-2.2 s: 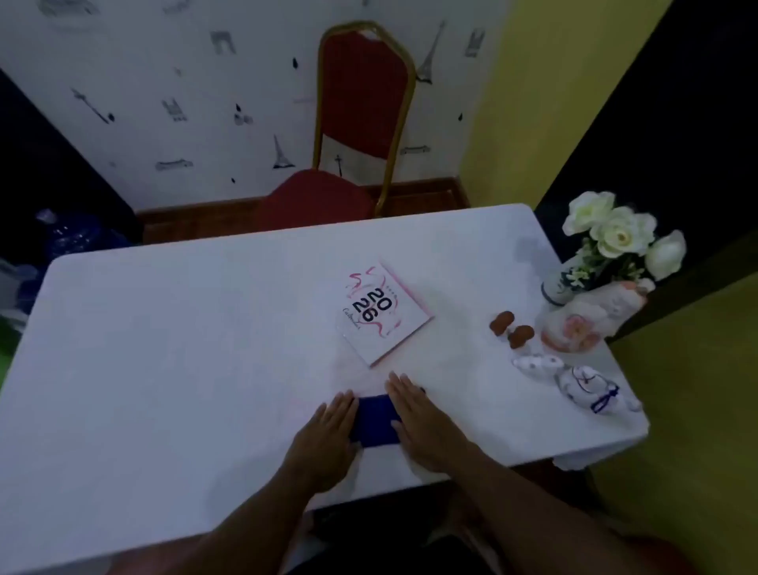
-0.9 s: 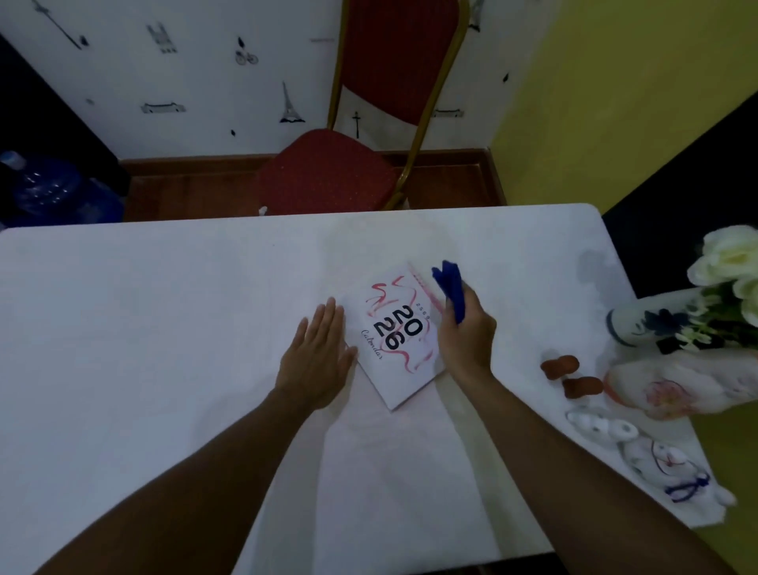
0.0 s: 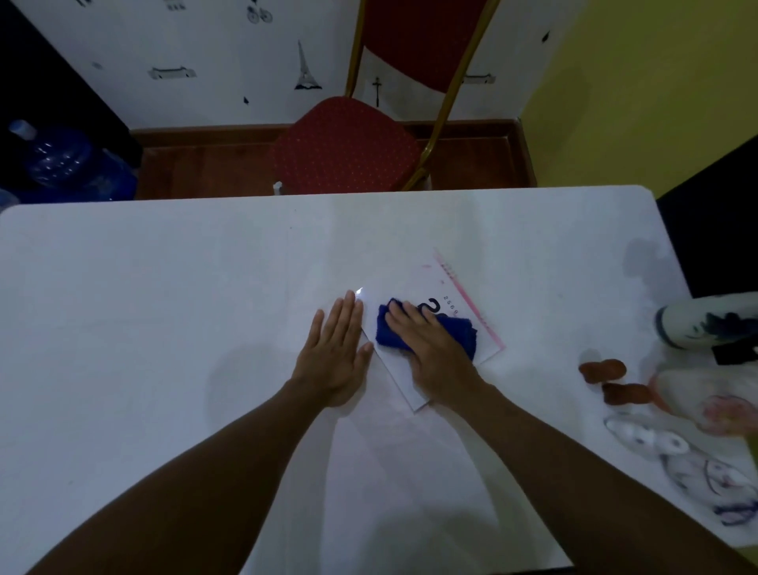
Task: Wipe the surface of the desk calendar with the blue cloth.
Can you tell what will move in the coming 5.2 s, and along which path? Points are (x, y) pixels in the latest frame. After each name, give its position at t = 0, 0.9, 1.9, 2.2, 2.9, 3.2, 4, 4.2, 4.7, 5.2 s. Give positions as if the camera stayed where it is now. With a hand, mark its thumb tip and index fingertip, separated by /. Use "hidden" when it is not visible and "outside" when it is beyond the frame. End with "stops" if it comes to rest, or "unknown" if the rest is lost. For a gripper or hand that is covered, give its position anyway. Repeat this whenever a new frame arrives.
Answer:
blue cloth: (426, 332) (437, 369) (454, 303) (428, 325) (419, 321) (449, 337) (454, 314) (424, 296) (402, 387) (434, 327)
right hand: (410, 346)/(395, 311) (426, 383)/(400, 350) (425, 303)/(431, 267) (407, 336)/(399, 300) (406, 344)/(389, 305) (450, 354)/(414, 323) (444, 329)/(421, 288) (412, 315)/(393, 269) (417, 388)/(396, 375) (408, 342)/(399, 308)

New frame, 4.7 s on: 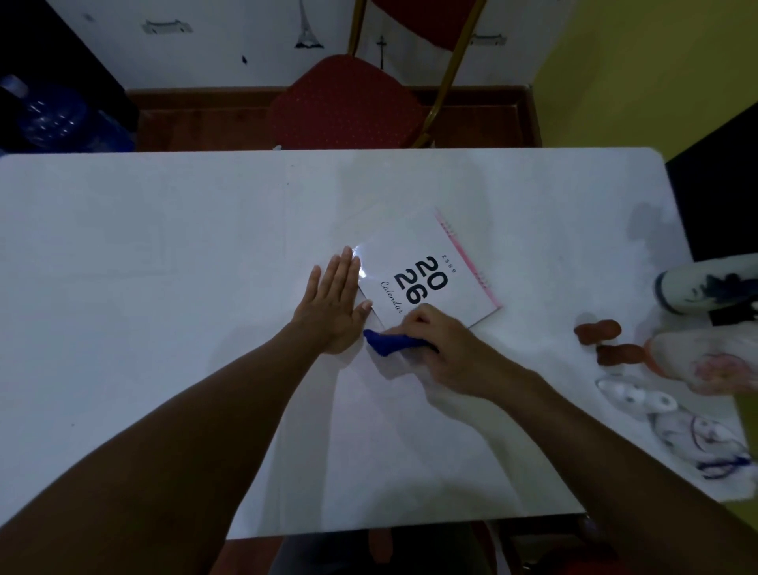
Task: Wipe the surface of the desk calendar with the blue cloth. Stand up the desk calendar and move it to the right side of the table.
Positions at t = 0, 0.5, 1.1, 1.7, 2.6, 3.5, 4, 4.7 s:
blue cloth: (397, 343) (431, 288) (437, 319) (425, 335) (419, 398) (415, 431) (422, 430) (422, 430)
white 2026 desk calendar: (425, 279) (425, 279) (425, 279) (425, 279) (425, 279) (425, 279) (425, 279) (417, 293)
left hand: (368, 298)/(353, 257) (368, 297)/(352, 257) (367, 298)/(352, 257) (367, 298)/(353, 258) (392, 400)/(398, 385) (389, 430)/(382, 380) (384, 291)/(376, 255) (363, 279)/(351, 243)
right hand: (411, 343)/(390, 331) (404, 300)/(396, 267) (413, 337)/(390, 310) (399, 349)/(386, 313) (431, 413)/(423, 395) (458, 440)/(455, 410) (452, 344)/(470, 329) (459, 337)/(477, 307)

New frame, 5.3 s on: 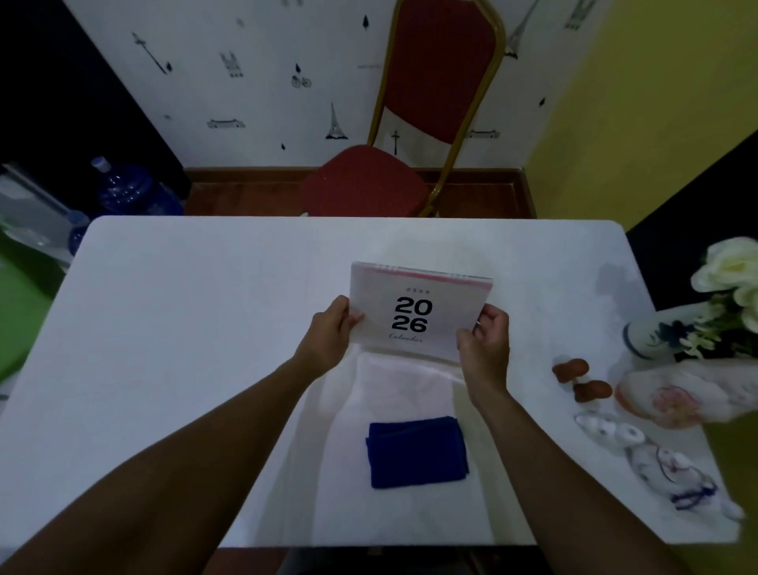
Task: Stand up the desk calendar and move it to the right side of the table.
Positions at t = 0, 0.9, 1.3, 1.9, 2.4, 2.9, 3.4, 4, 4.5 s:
white 2026 desk calendar: (417, 314) (415, 322) (415, 322) (415, 322) (425, 318) (527, 294) (572, 304) (578, 309) (588, 313)
left hand: (356, 311)/(353, 319) (348, 355)/(358, 322) (349, 360)/(357, 323) (341, 365)/(334, 320) (384, 338)/(382, 287) (485, 306)/(494, 253) (531, 298)/(537, 255) (524, 310)/(529, 268) (539, 312)/(546, 268)
right hand: (458, 339)/(474, 310) (459, 375)/(454, 339) (454, 370)/(460, 331) (469, 367)/(479, 330) (469, 344)/(485, 298) (576, 330)/(599, 288) (616, 362)/(647, 312) (608, 378)/(633, 335) (607, 374)/(648, 347)

